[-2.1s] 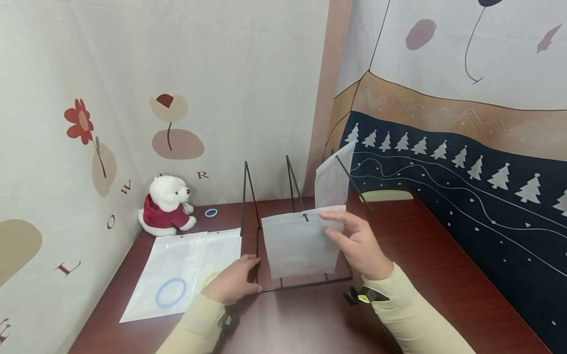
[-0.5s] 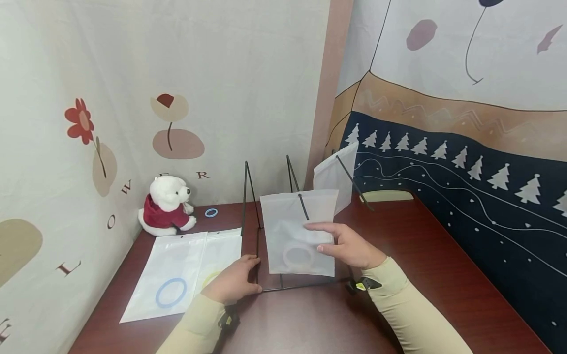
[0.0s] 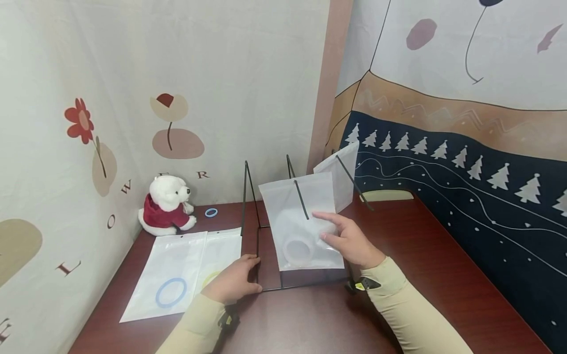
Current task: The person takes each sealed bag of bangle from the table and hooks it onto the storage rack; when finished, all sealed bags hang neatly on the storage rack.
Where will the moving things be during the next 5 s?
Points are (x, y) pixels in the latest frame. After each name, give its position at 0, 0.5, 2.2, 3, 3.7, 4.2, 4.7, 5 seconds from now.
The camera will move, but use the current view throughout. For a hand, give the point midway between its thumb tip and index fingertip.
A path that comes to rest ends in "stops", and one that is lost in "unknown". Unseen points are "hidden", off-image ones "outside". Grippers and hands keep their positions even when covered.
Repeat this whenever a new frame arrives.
sealed bag with white bangle: (303, 222) (301, 219) (299, 208) (299, 202) (297, 202) (299, 200) (296, 196) (296, 196)
right hand: (309, 226) (308, 227) (315, 216) (316, 214) (316, 215) (316, 220) (325, 218) (332, 224)

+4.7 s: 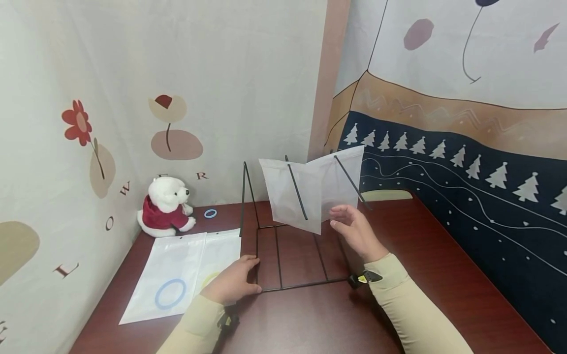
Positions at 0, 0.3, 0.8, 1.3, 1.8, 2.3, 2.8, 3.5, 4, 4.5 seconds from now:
left hand: (251, 275) (251, 275) (252, 275) (250, 270) (200, 241) (151, 240) (131, 250) (143, 262) (148, 266) (145, 267)
right hand: (324, 218) (331, 224) (337, 243) (337, 250) stops

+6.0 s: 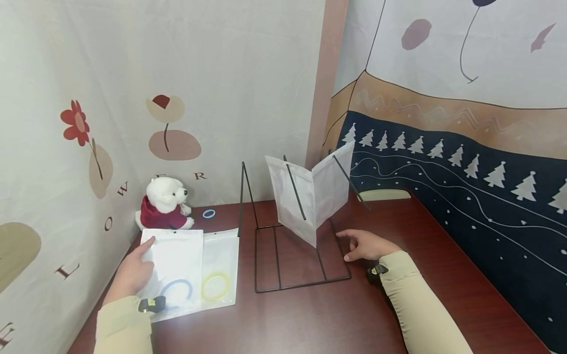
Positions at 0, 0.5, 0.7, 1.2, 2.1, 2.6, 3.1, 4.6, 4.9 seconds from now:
sealed bag with blue bangle: (169, 273) (172, 270) (174, 269) (176, 271) (189, 262) (202, 257) (213, 260) (225, 268) (225, 267)
left hand: (138, 250) (142, 249) (146, 245) (148, 241) (158, 233) (173, 232) (183, 236) (193, 251) (193, 248)

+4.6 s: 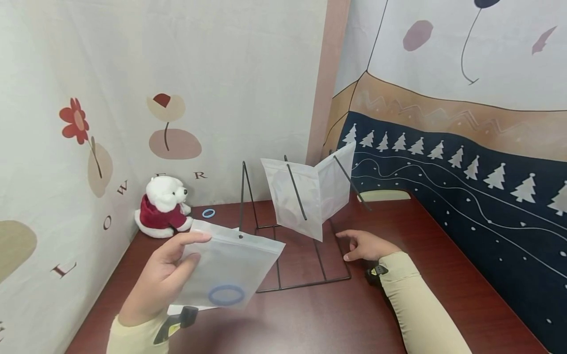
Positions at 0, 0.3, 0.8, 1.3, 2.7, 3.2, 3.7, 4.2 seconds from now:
sealed bag with blue bangle: (226, 268) (226, 268) (227, 265) (242, 262) (244, 253) (243, 244) (245, 241) (247, 238)
left hand: (194, 251) (194, 248) (195, 243) (202, 250) (217, 242) (217, 234) (221, 238) (231, 249)

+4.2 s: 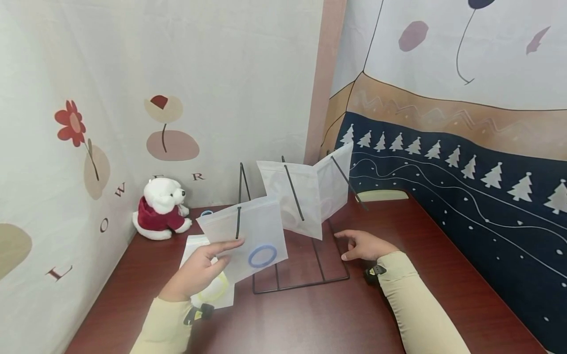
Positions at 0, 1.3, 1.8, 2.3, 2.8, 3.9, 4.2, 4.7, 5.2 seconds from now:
sealed bag with blue bangle: (245, 239) (240, 228) (239, 223) (237, 220) (235, 215) (240, 203) stops
left hand: (229, 250) (221, 245) (215, 237) (210, 232) (205, 227) (199, 232) (184, 231) (179, 243) (177, 251)

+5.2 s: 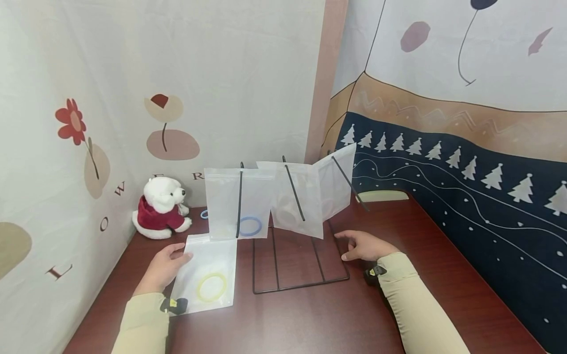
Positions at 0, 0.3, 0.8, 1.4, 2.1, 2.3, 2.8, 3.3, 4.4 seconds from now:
sealed bag with yellow bangle: (206, 272) (206, 272) (206, 272) (206, 273) (204, 270) (204, 269) (204, 266) (199, 268) (193, 268)
left hand: (177, 250) (176, 252) (178, 260) (176, 263) (179, 256) (180, 254) (178, 250) (171, 242) (162, 233)

